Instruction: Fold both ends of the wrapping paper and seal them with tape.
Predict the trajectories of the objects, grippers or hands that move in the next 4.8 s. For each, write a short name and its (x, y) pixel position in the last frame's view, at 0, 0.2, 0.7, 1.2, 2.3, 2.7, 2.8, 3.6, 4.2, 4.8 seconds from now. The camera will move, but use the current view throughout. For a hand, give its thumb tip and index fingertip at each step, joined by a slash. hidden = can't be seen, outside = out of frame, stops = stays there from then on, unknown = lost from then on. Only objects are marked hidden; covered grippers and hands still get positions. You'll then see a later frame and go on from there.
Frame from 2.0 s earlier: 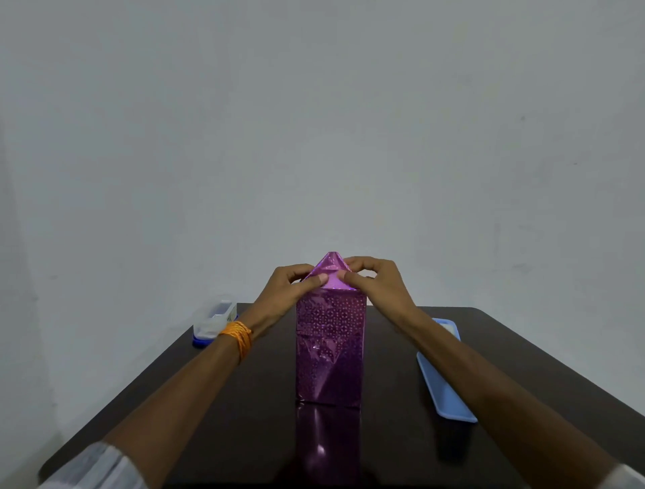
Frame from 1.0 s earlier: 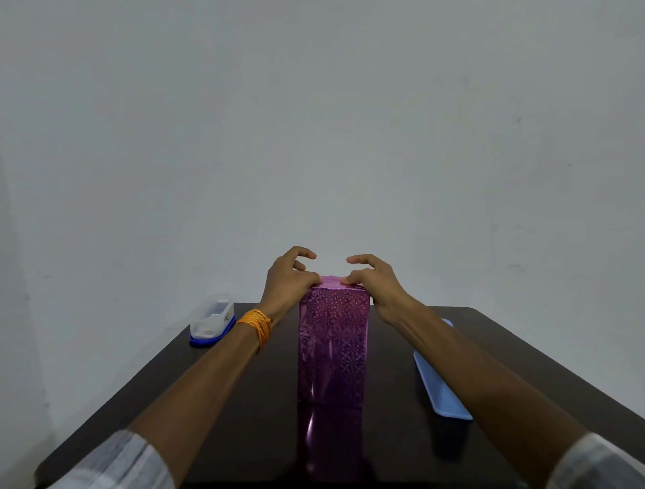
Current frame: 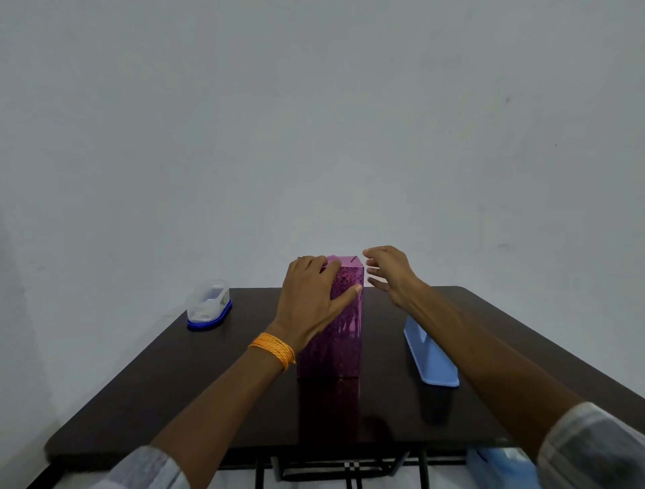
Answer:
piece of clear tape: hidden hidden hidden hidden hidden (430, 335) (431, 337) (436, 347) (409, 312) (361, 255)
right hand: (364, 253)/(365, 256) (403, 272)/(404, 277) (439, 326)/(448, 336) (434, 331)/(444, 336) (432, 328)/(435, 334) (425, 336)/(430, 348) (425, 338)/(432, 354) (435, 351)/(448, 369) (405, 314)/(409, 312) (360, 254)/(363, 256)

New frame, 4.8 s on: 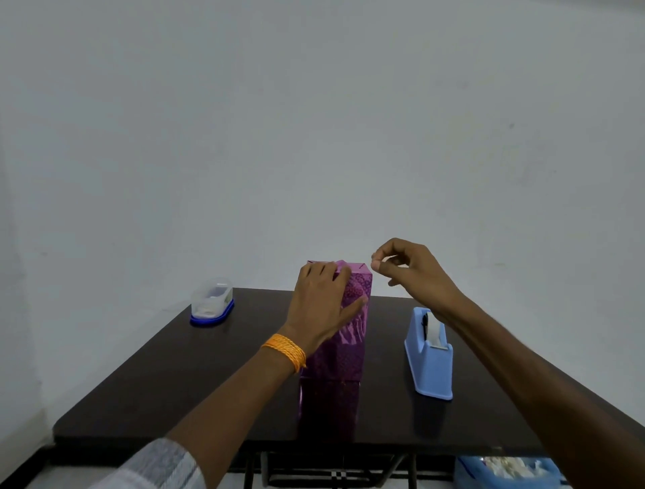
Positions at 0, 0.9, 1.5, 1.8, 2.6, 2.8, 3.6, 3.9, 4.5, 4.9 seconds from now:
piece of clear tape: (375, 263) (349, 243) (343, 249) (340, 253) (340, 255) (339, 261) (340, 264) hidden hidden hidden
left hand: (366, 295)/(345, 268) (366, 298)/(346, 269) (366, 300)/(346, 269) (366, 298)/(347, 267) (367, 298)/(347, 268) (368, 299)/(350, 268) (368, 299)/(349, 268) (369, 300)/(350, 266) (369, 300)/(349, 269) (332, 243)/(322, 227)
right hand: (374, 262)/(376, 265) (351, 244)/(350, 242) (341, 250)/(335, 214) (338, 254)/(328, 221) (340, 255)/(328, 226) (339, 263)/(326, 233) (339, 265)/(330, 238) (337, 266)/(334, 233) (346, 256)/(352, 268) (342, 264)/(347, 270)

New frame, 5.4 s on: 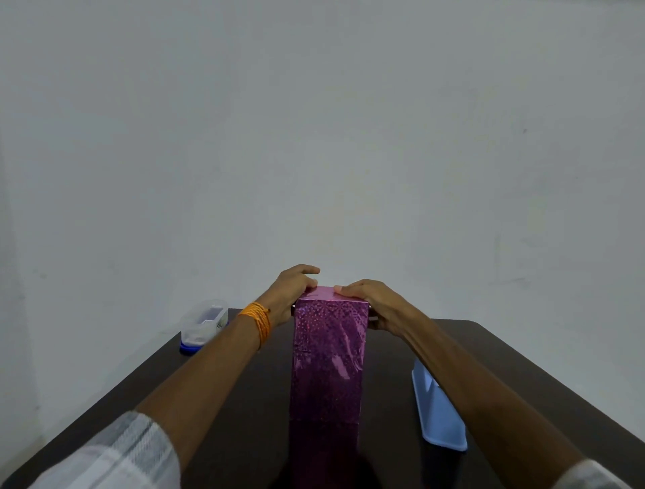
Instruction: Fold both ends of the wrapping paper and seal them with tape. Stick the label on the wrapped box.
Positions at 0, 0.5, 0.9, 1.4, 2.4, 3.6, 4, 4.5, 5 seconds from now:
box wrapped in shiny purple paper: (329, 355) (329, 354) (327, 347) (325, 336) (326, 359) stops
clear plastic container: (204, 324) (204, 324) (204, 324) (204, 324) (204, 324) (204, 322) (210, 318) (212, 340) (197, 373)
left hand: (316, 283)/(322, 274) (314, 269)/(321, 274) (315, 297)/(311, 293) (307, 329)/(318, 341) (300, 335)/(314, 348) (194, 317)/(188, 316) (197, 312)/(194, 311) (199, 336)/(200, 341) (174, 366)/(174, 373)
right hand: (334, 288)/(344, 298) (336, 286)/(342, 298) (352, 294)/(355, 287) (347, 337)/(339, 340) (352, 340)/(353, 352) (217, 315)/(218, 317) (223, 313)/(219, 325) (229, 338)/(225, 354) (217, 366)/(217, 382)

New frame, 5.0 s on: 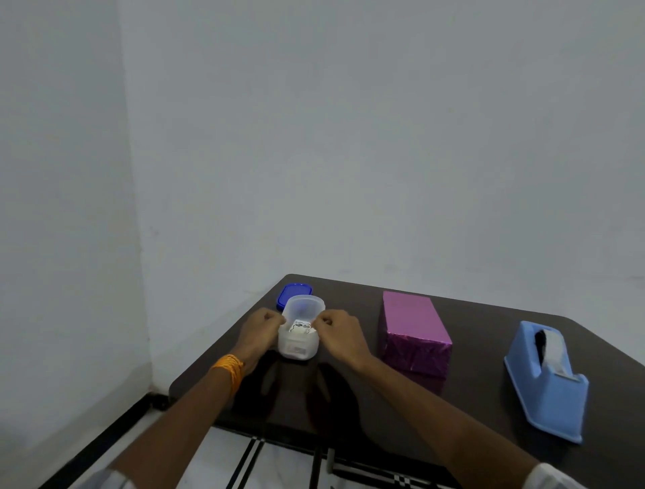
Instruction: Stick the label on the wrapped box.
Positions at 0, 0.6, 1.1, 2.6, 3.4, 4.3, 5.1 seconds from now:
white and green gift label: (300, 328) (303, 330) (303, 317) (428, 277) (447, 292) (454, 313) (450, 319)
left hand: (283, 319)/(282, 325) (272, 305)/(278, 305) (279, 297)/(286, 295) (412, 289)/(416, 291) (434, 302)/(432, 298) (445, 317)/(448, 311) (444, 320)/(441, 316)
right hand: (319, 324)/(319, 338) (297, 337)/(310, 324) (309, 304)/(315, 314) (415, 293)/(413, 295) (434, 300)/(434, 299) (445, 311)/(446, 310) (443, 316)/(443, 314)

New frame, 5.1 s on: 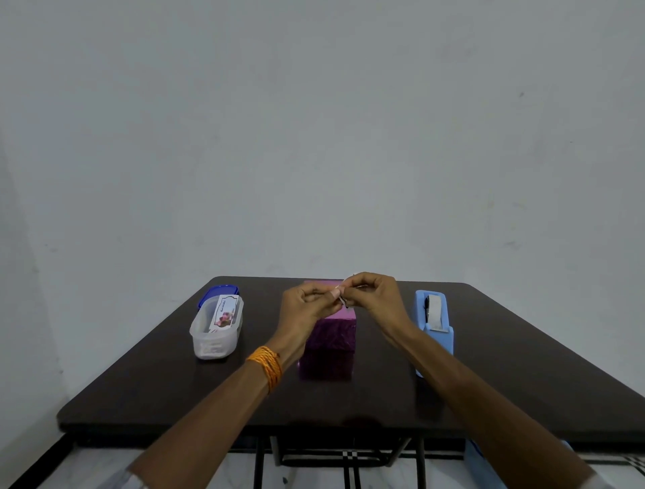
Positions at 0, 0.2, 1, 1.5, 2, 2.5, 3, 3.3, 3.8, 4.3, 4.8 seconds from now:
white and green gift label: (344, 292) (344, 290) (333, 286) (328, 286) (319, 292) (321, 287) (323, 286) (327, 275) (324, 270) (323, 282) (324, 285)
white label backing paper: hidden hidden (316, 290) (261, 322) (272, 335) (270, 348) stops
left hand: (339, 294)/(338, 291) (338, 291)/(338, 292) (303, 295)/(303, 297) (244, 329)/(232, 328) (259, 318)/(236, 312) (299, 288)/(299, 289) (300, 285)/(299, 285) (306, 272)/(306, 274) (309, 270)/(308, 271) (310, 282)/(309, 282) (311, 283)/(309, 283)
right hand: (341, 291)/(341, 290) (340, 290)/(341, 289) (350, 281)/(348, 284) (351, 284)/(350, 287) (342, 287)/(343, 291) (346, 297)/(345, 296) (349, 285)/(346, 290) (342, 272)/(343, 277) (337, 273)/(341, 276) (335, 282)/(338, 284) (338, 286)/(339, 286)

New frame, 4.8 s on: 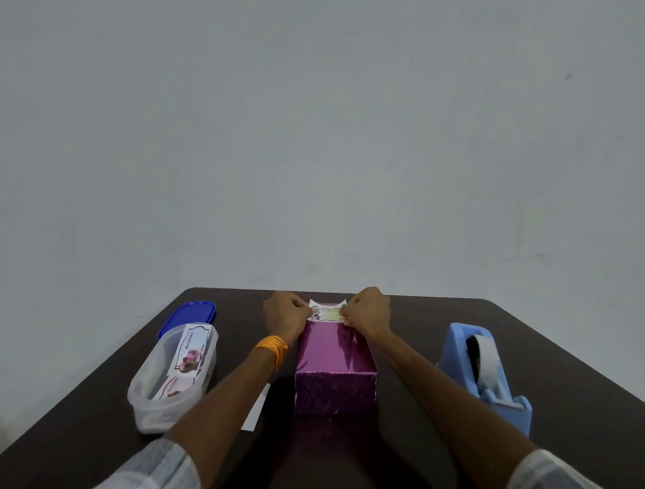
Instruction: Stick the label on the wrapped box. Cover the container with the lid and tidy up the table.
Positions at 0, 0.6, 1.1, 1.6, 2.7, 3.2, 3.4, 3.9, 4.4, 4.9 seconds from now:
box wrapped in shiny purple paper: (336, 363) (336, 363) (334, 359) (333, 360) (334, 348) stops
clear plastic container: (171, 377) (171, 377) (171, 377) (171, 377) (171, 377) (171, 377) (171, 377) (171, 377) (171, 377) (165, 396)
blue plastic lid: (190, 315) (190, 315) (190, 315) (190, 315) (190, 315) (187, 319) (187, 309) (186, 302) (182, 344) (175, 356)
left hand: (309, 309)/(307, 309) (312, 310)/(319, 306) (306, 309)/(314, 310) (302, 305)/(310, 314) (132, 306)/(139, 321) (161, 335)/(164, 337) (159, 331)/(166, 329) (141, 288)/(158, 297) (155, 343)/(159, 337) (142, 351)/(145, 340)
right hand: (344, 312)/(345, 312) (328, 310)/(335, 309) (348, 315)/(344, 323) (344, 306)/(342, 309) (208, 306)/(216, 314) (218, 328)/(216, 325) (219, 327)/(212, 321) (208, 291)/(207, 298) (211, 341)/(210, 344) (207, 349)/(205, 345)

